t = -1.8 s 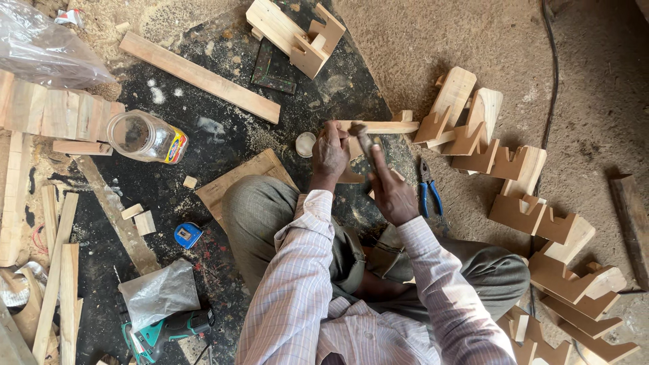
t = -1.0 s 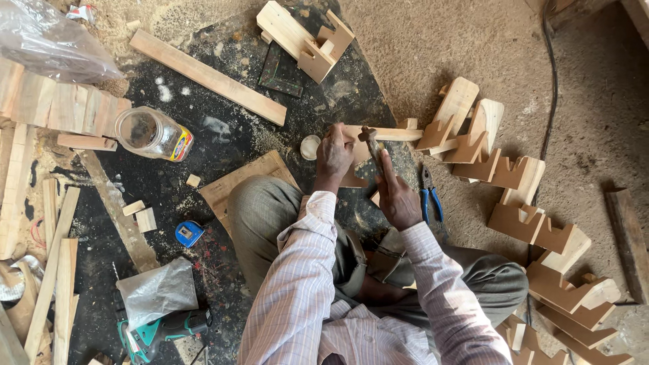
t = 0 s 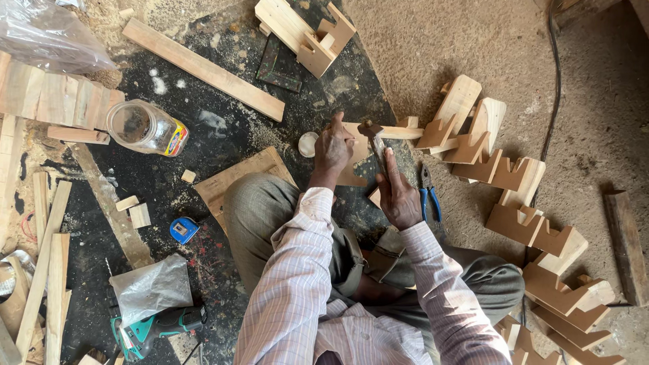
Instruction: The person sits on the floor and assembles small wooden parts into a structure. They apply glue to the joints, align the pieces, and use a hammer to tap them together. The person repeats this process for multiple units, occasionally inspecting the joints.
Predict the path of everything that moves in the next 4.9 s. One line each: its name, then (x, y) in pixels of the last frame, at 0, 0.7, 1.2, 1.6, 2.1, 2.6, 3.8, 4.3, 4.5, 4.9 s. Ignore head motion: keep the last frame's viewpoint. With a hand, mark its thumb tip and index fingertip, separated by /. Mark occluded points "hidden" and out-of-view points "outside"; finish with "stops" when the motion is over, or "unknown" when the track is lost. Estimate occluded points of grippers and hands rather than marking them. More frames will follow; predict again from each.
hammer with wooden handle: (379, 151) (382, 148) (374, 151) (368, 153) (390, 161) (389, 164) (408, 166) (380, 166) (373, 172) (376, 173)
left hand: (353, 137)/(341, 110) (348, 136)/(337, 112) (350, 136)/(340, 117) (348, 134)/(339, 121) (328, 144)/(345, 111) (335, 154)/(346, 128) (340, 151)/(348, 127) (339, 152)/(347, 130) (341, 152)/(348, 130) (341, 157)/(349, 135)
right hand: (378, 177)/(390, 151) (379, 174)/(391, 147) (374, 177)/(387, 149) (373, 181)/(381, 153) (387, 188)/(403, 160) (387, 190)/(403, 163) (390, 189)/(408, 165) (386, 191)/(395, 165) (387, 195)/(397, 171) (381, 198)/(388, 171)

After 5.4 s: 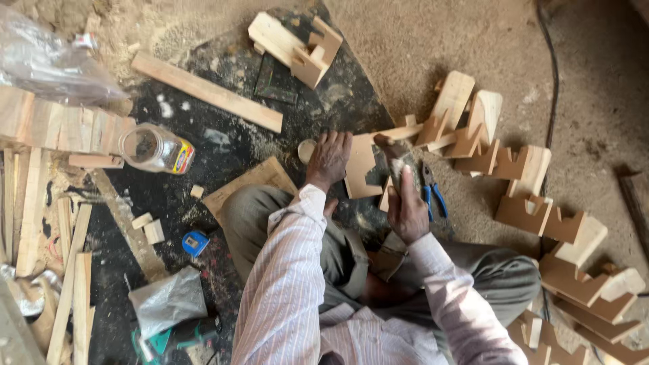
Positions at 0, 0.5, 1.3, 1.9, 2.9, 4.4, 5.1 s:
hammer with wooden handle: (396, 168) (382, 163) (437, 201) (423, 204) (421, 210) (434, 197) (434, 197)
wooden assembly with notched side panels: (366, 151) (368, 152) (378, 140) (377, 48) stops
wooden assembly with notched side panels: (450, 116) (450, 116) (450, 116) (450, 116) (405, 143) (367, 147) (367, 147)
small stepped wooden block: (441, 141) (441, 141) (441, 141) (441, 141) (406, 172) (412, 196) (257, 198)
left hand: (337, 158)/(345, 135) (345, 157)/(351, 134) (358, 152)/(355, 125) (377, 96)/(355, 89) (413, 191)/(406, 148) (407, 213)/(363, 174) (206, 227)/(215, 174)
right hand: (387, 190)/(395, 166) (388, 194)/(391, 168) (432, 219)/(452, 199) (425, 212)/(445, 199) (417, 223)/(447, 198) (424, 217)/(462, 208) (312, 187)/(323, 164)

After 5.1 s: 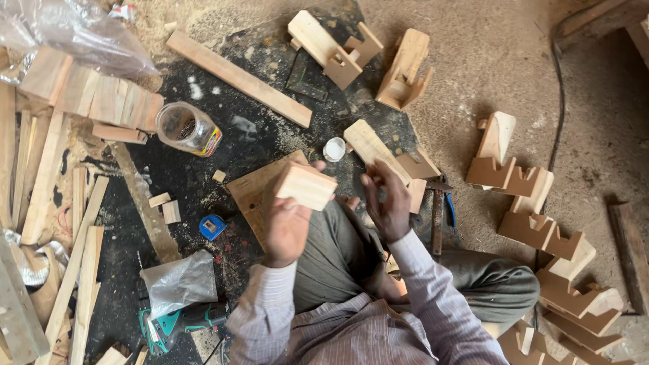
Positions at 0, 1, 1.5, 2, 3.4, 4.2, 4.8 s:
small stepped wooden block: (305, 187) (241, 173) (241, 175) (254, 173) (357, 203) (354, 211) (344, 219)
left hand: (295, 202)/(299, 160) (242, 170)/(224, 145) (244, 175)/(224, 154) (265, 177)/(231, 148) (369, 225)/(347, 192) (367, 238)/(340, 204) (369, 253)/(329, 207)
right hand: (363, 181)/(374, 162) (314, 132)/(323, 117) (317, 133)/(330, 115) (345, 142)/(350, 129) (368, 257)/(387, 210) (364, 276)/(382, 229) (360, 321)/(389, 230)

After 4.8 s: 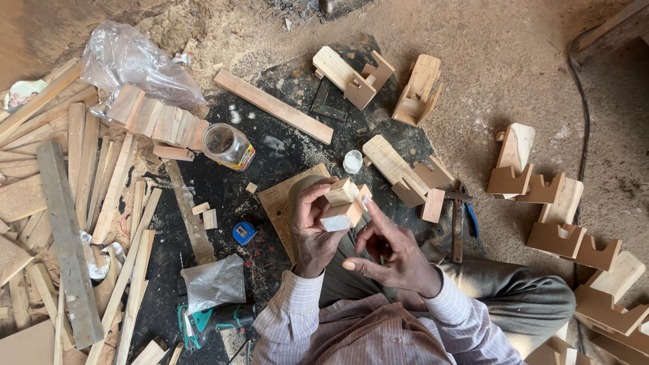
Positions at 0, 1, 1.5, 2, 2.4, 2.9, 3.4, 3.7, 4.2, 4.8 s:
small stepped wooden block: (345, 205) (285, 189) (254, 160) (257, 154) (266, 157) (283, 156) (321, 175) (328, 184) (333, 191) (336, 190)
left hand: (356, 220)/(329, 187) (300, 202)/(263, 177) (268, 170)/(233, 151) (272, 164)/(236, 145) (280, 167)/(247, 147) (298, 167)/(264, 143) (337, 188)/(300, 159) (346, 198)/(308, 164) (352, 204)/(313, 170) (354, 214)/(314, 171)
right hand: (350, 267)/(366, 200) (356, 176)/(363, 155) (327, 142)/(333, 123) (328, 139)/(338, 125) (336, 142)/(350, 124) (358, 149)/(355, 122) (352, 184)/(350, 152) (363, 192)/(361, 158) (359, 205)/(365, 159) (349, 227)/(368, 160)

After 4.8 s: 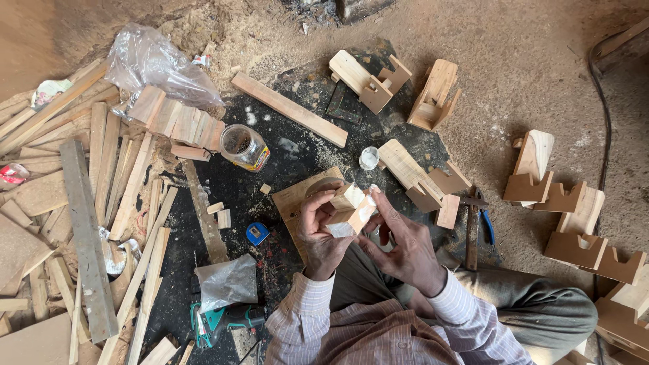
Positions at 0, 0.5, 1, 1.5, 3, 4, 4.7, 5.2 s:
small stepped wooden block: (350, 210) (353, 210) (362, 220) (360, 225) (341, 218) (269, 165) (274, 166) (296, 168)
left hand: (364, 231)/(332, 194) (361, 228)/(333, 195) (368, 241)/(354, 198) (361, 247)/(357, 203) (341, 240)/(339, 197) (276, 180)/(261, 151) (282, 179)/(266, 152) (306, 181)/(283, 152)
right hand: (360, 241)/(377, 187) (345, 285)/(356, 216) (378, 262)/(377, 205) (391, 226)/(377, 208) (379, 208)/(391, 170) (341, 141)/(348, 127) (352, 146)/(357, 133) (352, 173)/(355, 139)

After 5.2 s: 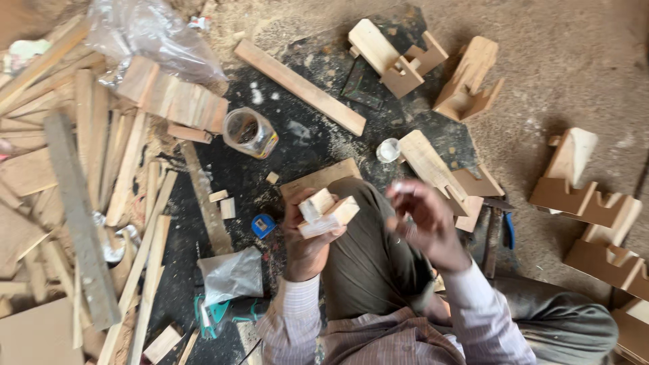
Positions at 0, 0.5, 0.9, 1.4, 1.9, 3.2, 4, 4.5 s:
wooden assembly with notched side panels: (444, 174) (444, 174) (444, 174) (444, 174) (444, 174) (418, 175) stops
small stepped wooden block: (328, 212) (359, 244) (374, 257) (380, 265) (388, 265) (521, 226) (513, 219) (506, 214)
left hand: (338, 229)/(313, 191) (371, 261)/(341, 218) (389, 274)/(355, 231) (396, 279)/(360, 237) (402, 282)/(370, 238) (511, 230)/(510, 207) (505, 224)/(503, 204) (496, 222)/(491, 209)
right hand: (390, 226)/(396, 190) (388, 278)/(429, 264) (391, 319)/(424, 254) (394, 318)/(429, 278) (419, 285)/(457, 243) (484, 252)/(529, 232) (490, 249)/(534, 227) (507, 245)/(538, 227)

